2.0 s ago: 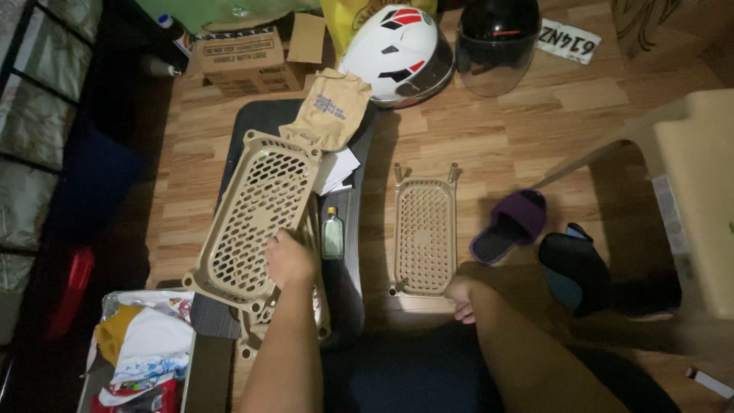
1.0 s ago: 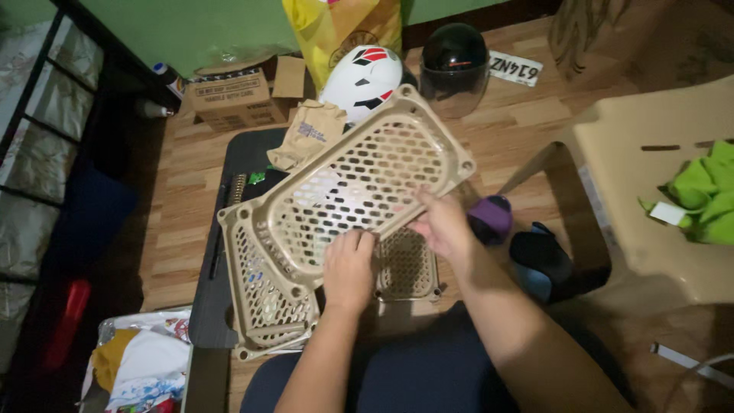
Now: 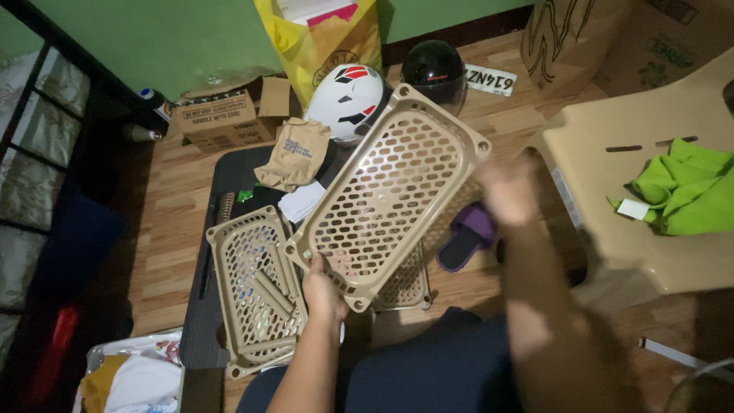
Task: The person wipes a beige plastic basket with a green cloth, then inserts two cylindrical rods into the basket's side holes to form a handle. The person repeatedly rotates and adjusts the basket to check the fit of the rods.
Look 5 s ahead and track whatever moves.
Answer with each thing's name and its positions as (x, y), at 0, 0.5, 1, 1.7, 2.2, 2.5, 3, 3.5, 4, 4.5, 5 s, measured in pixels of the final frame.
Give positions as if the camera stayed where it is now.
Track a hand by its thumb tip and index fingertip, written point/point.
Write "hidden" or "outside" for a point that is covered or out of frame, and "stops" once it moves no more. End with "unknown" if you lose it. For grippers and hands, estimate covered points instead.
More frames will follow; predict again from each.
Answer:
beige perforated plastic basket: (382, 197) (388, 199) (381, 204) (411, 212) (418, 222) (407, 217) (411, 217) (412, 209) (400, 202) (401, 216) (386, 215)
lime green cloth: (686, 189) (679, 183) (445, 181) (439, 199) (409, 215) (399, 201) (457, 184) (383, 222) (371, 228) (455, 201) (436, 224)
left hand: (316, 252)/(332, 245) (314, 247)/(333, 243) (310, 248)/(332, 246) (318, 242)/(345, 245) (331, 246)/(350, 246) (324, 245)/(347, 243) (326, 242)/(349, 247) (327, 244)/(345, 239) (322, 243)/(335, 241) (321, 245)/(340, 246) (312, 245)/(332, 245)
right hand: (487, 167)/(503, 156) (641, 211)/(676, 209) (464, 199)/(473, 184) (418, 194)/(421, 167) (424, 193)/(417, 172) (396, 206)/(408, 178) (450, 184)/(453, 161) (387, 218)/(373, 203) (379, 234)/(367, 210) (453, 174)/(464, 154) (432, 212)/(440, 203)

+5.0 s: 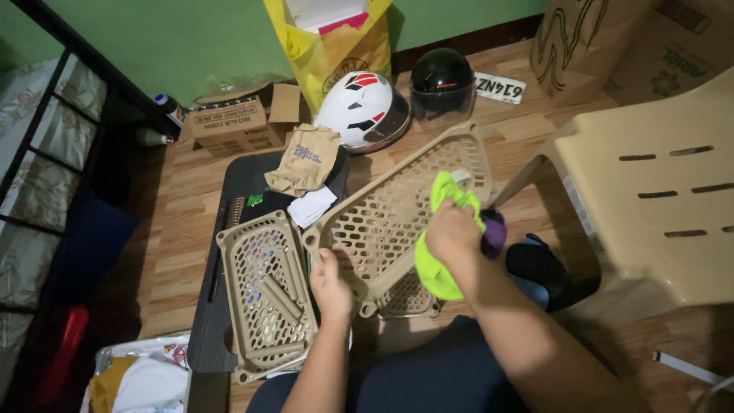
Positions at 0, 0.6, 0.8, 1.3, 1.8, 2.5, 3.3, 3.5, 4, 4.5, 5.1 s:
beige perforated plastic basket: (396, 220) (410, 202) (421, 215) (398, 217) (399, 201) (393, 205) (425, 232) (423, 239) (420, 235) (424, 230) (411, 214)
lime green cloth: (445, 229) (387, 298) (384, 278) (423, 215) (443, 207) (433, 194) (462, 232) (454, 234) (449, 218) (473, 217) (492, 183)
left hand: (323, 250)/(342, 250) (338, 250)/(341, 240) (355, 253)/(354, 239) (385, 271)/(371, 238) (369, 248)/(354, 238) (374, 253)/(367, 250) (399, 276)/(392, 263) (395, 276)/(389, 261) (395, 272)/(389, 258) (394, 274)/(390, 262) (376, 262)/(370, 261)
right hand: (441, 218)/(449, 209) (364, 259)/(358, 247) (385, 229)/(377, 219) (426, 186)/(417, 184) (438, 189)/(433, 181) (418, 196)/(422, 183) (452, 165)/(467, 144) (433, 180)/(443, 153) (407, 192)/(401, 168) (481, 157)/(490, 139) (530, 153)/(513, 146)

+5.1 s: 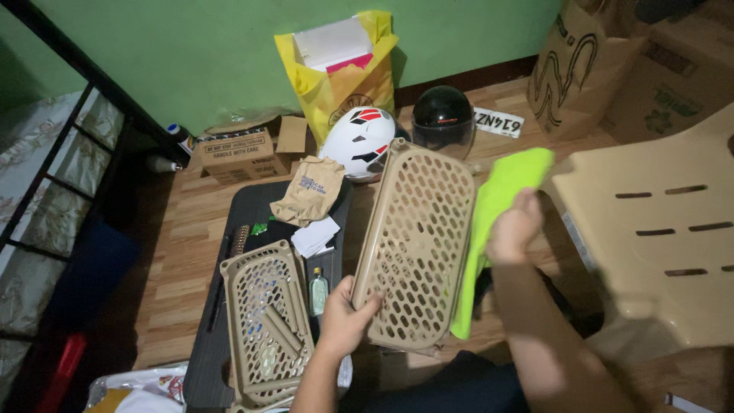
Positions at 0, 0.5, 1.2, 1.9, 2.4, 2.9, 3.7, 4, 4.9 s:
beige perforated plastic basket: (415, 247) (420, 248) (422, 257) (413, 241) (412, 235) (416, 237) (411, 236) (395, 230) (384, 225)
lime green cloth: (495, 218) (417, 227) (427, 229) (475, 219) (470, 242) (473, 244) (474, 248) (446, 268) (405, 271)
left hand: (380, 295)/(373, 293) (389, 295)/(383, 291) (394, 290)/(389, 287) (385, 286)/(380, 288) (379, 280)/(367, 272) (421, 325)/(376, 254) (396, 331)/(402, 269) (388, 310)/(372, 270) (384, 313)/(364, 285)
right hand: (532, 190)/(515, 183) (383, 257)/(375, 230) (398, 231)/(398, 199) (462, 203)/(463, 199) (459, 214)/(452, 209) (461, 212)/(455, 205) (439, 213)/(437, 204) (410, 232)/(409, 220) (375, 268)/(379, 252)

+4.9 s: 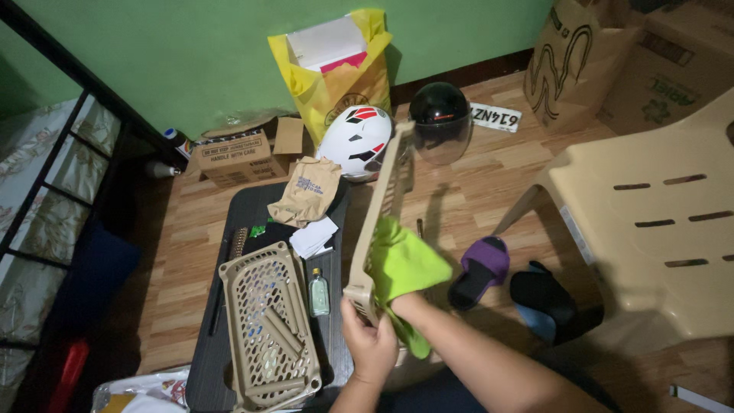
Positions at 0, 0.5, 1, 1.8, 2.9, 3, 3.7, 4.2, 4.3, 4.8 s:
beige perforated plastic basket: (381, 224) (396, 221) (390, 245) (386, 245) (380, 245) (382, 244) (380, 245) (386, 248) (390, 251) (393, 251)
lime green cloth: (404, 270) (431, 241) (446, 233) (447, 226) (446, 233) (448, 232) (442, 237) (461, 235) (470, 232) (718, 175)
left hand: (383, 312)/(362, 285) (397, 317)/(360, 288) (359, 296)/(368, 271) (359, 284)/(363, 282) (355, 280)/(359, 275) (356, 280)/(361, 276) (354, 279)/(359, 275) (356, 280)/(363, 280) (358, 281)/(364, 282) (363, 281)/(370, 283)
right hand: (373, 267)/(377, 250) (426, 209)/(421, 213) (424, 202)/(422, 200) (425, 218)/(424, 200) (416, 217)/(412, 206) (418, 217)/(417, 201) (420, 220)/(413, 211) (440, 218)/(440, 206) (458, 216)/(455, 207) (560, 160)/(569, 152)

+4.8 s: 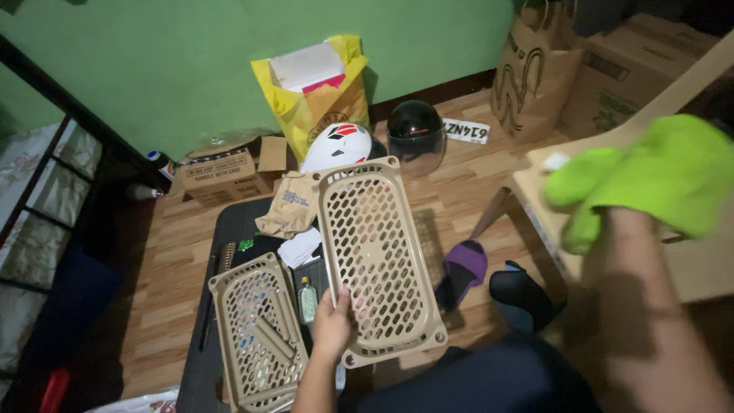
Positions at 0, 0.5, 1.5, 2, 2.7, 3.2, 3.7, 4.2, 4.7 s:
beige perforated plastic basket: (374, 259) (379, 263) (390, 257) (387, 260) (384, 261) (389, 263) (397, 263) (406, 253) (403, 256)
lime green cloth: (648, 178) (622, 228) (613, 247) stops
left hand: (346, 289)/(352, 291) (352, 290)/(359, 288) (324, 297)/(353, 294) (349, 317)/(364, 324) (356, 326)/(360, 332) (374, 316)/(366, 317) (378, 345)/(367, 333) (387, 344)/(376, 321) (379, 339)/(371, 344)
right hand: (517, 169)/(525, 162) (564, 227)/(590, 217) (418, 244)/(418, 249) (414, 243)/(414, 247) (410, 243)/(411, 247) (414, 245)/(413, 248) (422, 247)/(426, 244) (430, 237)/(433, 241) (425, 241)/(432, 240)

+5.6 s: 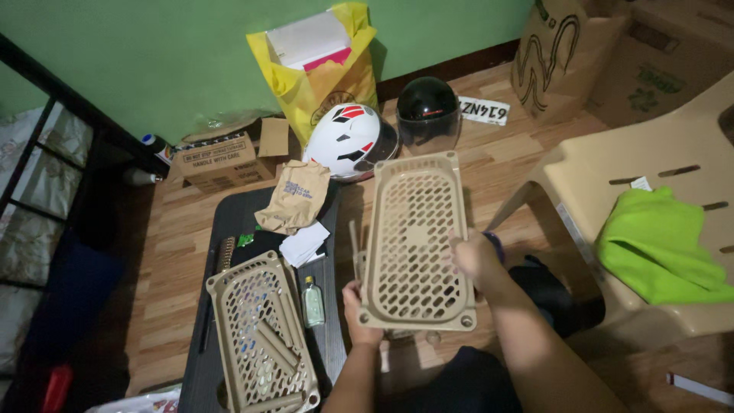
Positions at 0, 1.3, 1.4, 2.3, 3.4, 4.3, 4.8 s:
beige perforated plastic basket: (417, 241) (408, 261) (406, 263) (405, 242) (383, 249) (427, 205) (427, 210)
beige plastic basket with corner rods: (396, 287) (399, 301) (396, 303) (409, 295) hidden (382, 272) (378, 265)
left hand: (380, 293)/(361, 283) (372, 279)/(359, 268) (375, 280)/(360, 269) (362, 280)/(350, 269) (363, 277)/(354, 273) (351, 284)/(336, 276) (345, 280)/(318, 276)
right hand: (449, 232)/(447, 238) (443, 257)/(426, 263) (440, 258)/(421, 265) (435, 257)/(418, 264) (426, 258)/(405, 261) (457, 226)/(443, 226) (457, 226)/(446, 225)

